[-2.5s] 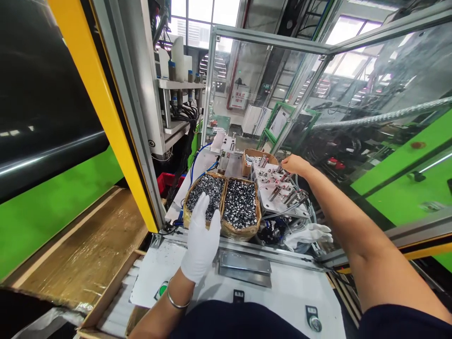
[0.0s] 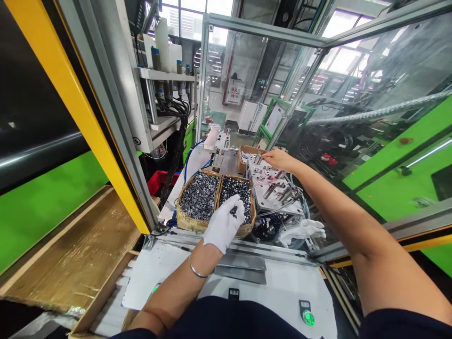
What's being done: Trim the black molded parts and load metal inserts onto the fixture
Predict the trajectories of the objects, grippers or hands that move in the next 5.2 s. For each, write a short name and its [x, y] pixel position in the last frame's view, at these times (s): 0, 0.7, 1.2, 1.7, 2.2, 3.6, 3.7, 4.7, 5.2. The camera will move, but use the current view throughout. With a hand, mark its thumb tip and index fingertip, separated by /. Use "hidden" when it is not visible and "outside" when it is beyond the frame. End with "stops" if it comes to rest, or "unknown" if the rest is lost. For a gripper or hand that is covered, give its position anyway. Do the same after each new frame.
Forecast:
handful of small metal inserts: [234, 211] [237, 210] [237, 202] [238, 203] [234, 204] hidden hidden [237, 210] [238, 208]
left hand: [236, 200]/[237, 196] [240, 196]/[241, 193] [236, 183]/[240, 196] [239, 193]/[240, 192] [233, 183]/[243, 194] [235, 186]/[238, 197] [234, 186]/[236, 199] [241, 192]/[241, 195] [238, 185]/[241, 199]

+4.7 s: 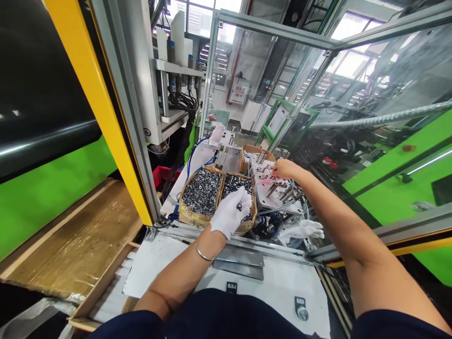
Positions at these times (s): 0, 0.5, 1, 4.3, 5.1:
right hand: [271, 174]/[275, 177] [241, 194]/[239, 195] [284, 181]/[282, 183] unknown

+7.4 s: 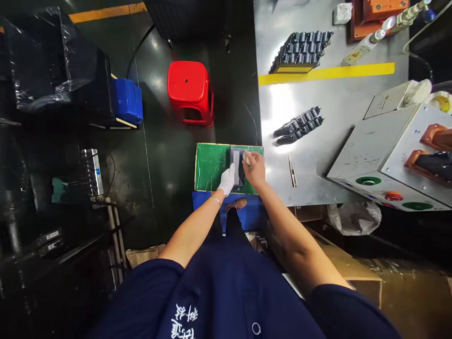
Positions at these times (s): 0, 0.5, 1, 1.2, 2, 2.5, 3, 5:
black molded cover plate with pale strip: [238, 167] [239, 164] [240, 162] [241, 164] [239, 166] [239, 166] [239, 171] [302, 268]
small beige pad: [246, 157] hidden hidden hidden hidden hidden [274, 190] [296, 181]
thin metal trimming knife: [292, 172] [292, 172] [292, 172] [292, 172] [292, 172] [292, 172] [292, 172] [363, 280]
right hand: [246, 159]/[246, 151] [241, 161]/[239, 156] [241, 172]/[237, 165] [241, 188]/[236, 181] [239, 159]/[237, 154] [239, 167]/[236, 161] [270, 189]/[269, 185] [338, 303]/[305, 255]

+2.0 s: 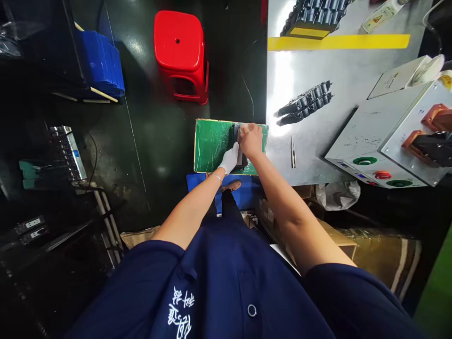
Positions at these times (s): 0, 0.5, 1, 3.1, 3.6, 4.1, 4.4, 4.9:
black molded cover plate with pale strip: [241, 146] [241, 146] [245, 150] [326, 243] [332, 266] [316, 256] [308, 245] [306, 232]
small beige pad: hidden hidden [277, 170] [301, 161] stops
thin metal trimming knife: [293, 153] [293, 153] [293, 153] [382, 254] [387, 265] [364, 253] [353, 247] [366, 260]
left hand: [238, 145]/[242, 152] [237, 143]/[242, 154] [245, 148]/[243, 156] [329, 217]/[311, 213] [300, 234]/[302, 240] [278, 223]/[288, 242] [309, 268]/[287, 241] [280, 233]/[273, 221]
right hand: [243, 139]/[240, 133] [243, 146]/[239, 140] [272, 170]/[270, 166] [359, 272]/[321, 231] [376, 294]/[325, 253] unknown

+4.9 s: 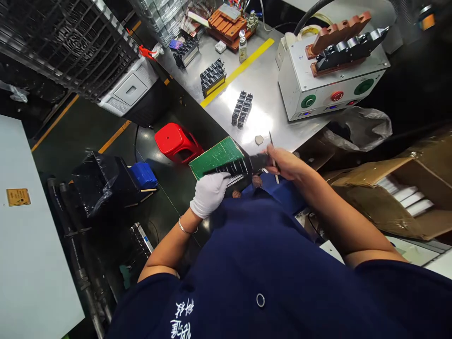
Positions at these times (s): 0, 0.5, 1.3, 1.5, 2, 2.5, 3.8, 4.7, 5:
black molded cover plate with pale strip: [238, 169] [232, 184] [232, 181] [228, 180] [229, 180] [229, 180] [226, 172] [225, 174] [217, 167]
thin metal trimming knife: [273, 158] [265, 159] [267, 152] [267, 152] [266, 157] [265, 160] [270, 163] [263, 154] [257, 154]
left hand: [228, 178]/[229, 178] [229, 181]/[232, 174] [228, 180]/[232, 173] [225, 177]/[230, 171] [225, 178]/[229, 171] [226, 179]/[230, 173] [222, 171]/[225, 163] [221, 172]/[225, 165] [213, 166]/[215, 157]
right hand: [263, 147]/[257, 164] [247, 155]/[252, 162] [245, 151]/[258, 158] [246, 153]/[258, 160] [244, 163]/[259, 166] [245, 164]/[262, 164] [249, 165]/[265, 170] [243, 159]/[259, 165] [238, 156]/[253, 165]

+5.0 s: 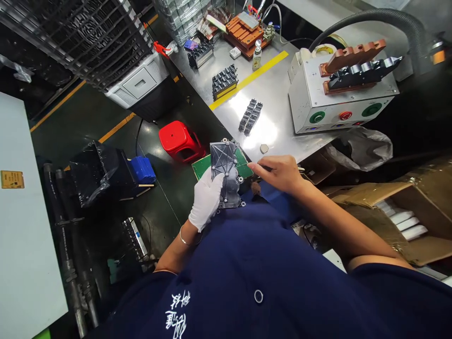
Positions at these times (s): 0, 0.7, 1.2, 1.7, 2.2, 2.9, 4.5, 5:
black molded cover plate with pale strip: [226, 174] [229, 177] [228, 178] [227, 180] [229, 184] [302, 173] outside outside
thin metal trimming knife: [270, 168] [271, 168] [273, 166] [271, 166] [273, 170] [332, 180] hidden hidden
left hand: [223, 173]/[224, 164] [226, 175]/[228, 166] [225, 176]/[227, 167] [223, 179]/[226, 169] [225, 182]/[230, 174] [304, 171]/[301, 164] outside outside
right hand: [249, 166]/[262, 176] [247, 164]/[262, 174] [248, 164]/[263, 171] [246, 166]/[262, 171] [248, 169]/[263, 176] [319, 167]/[303, 165] outside unknown

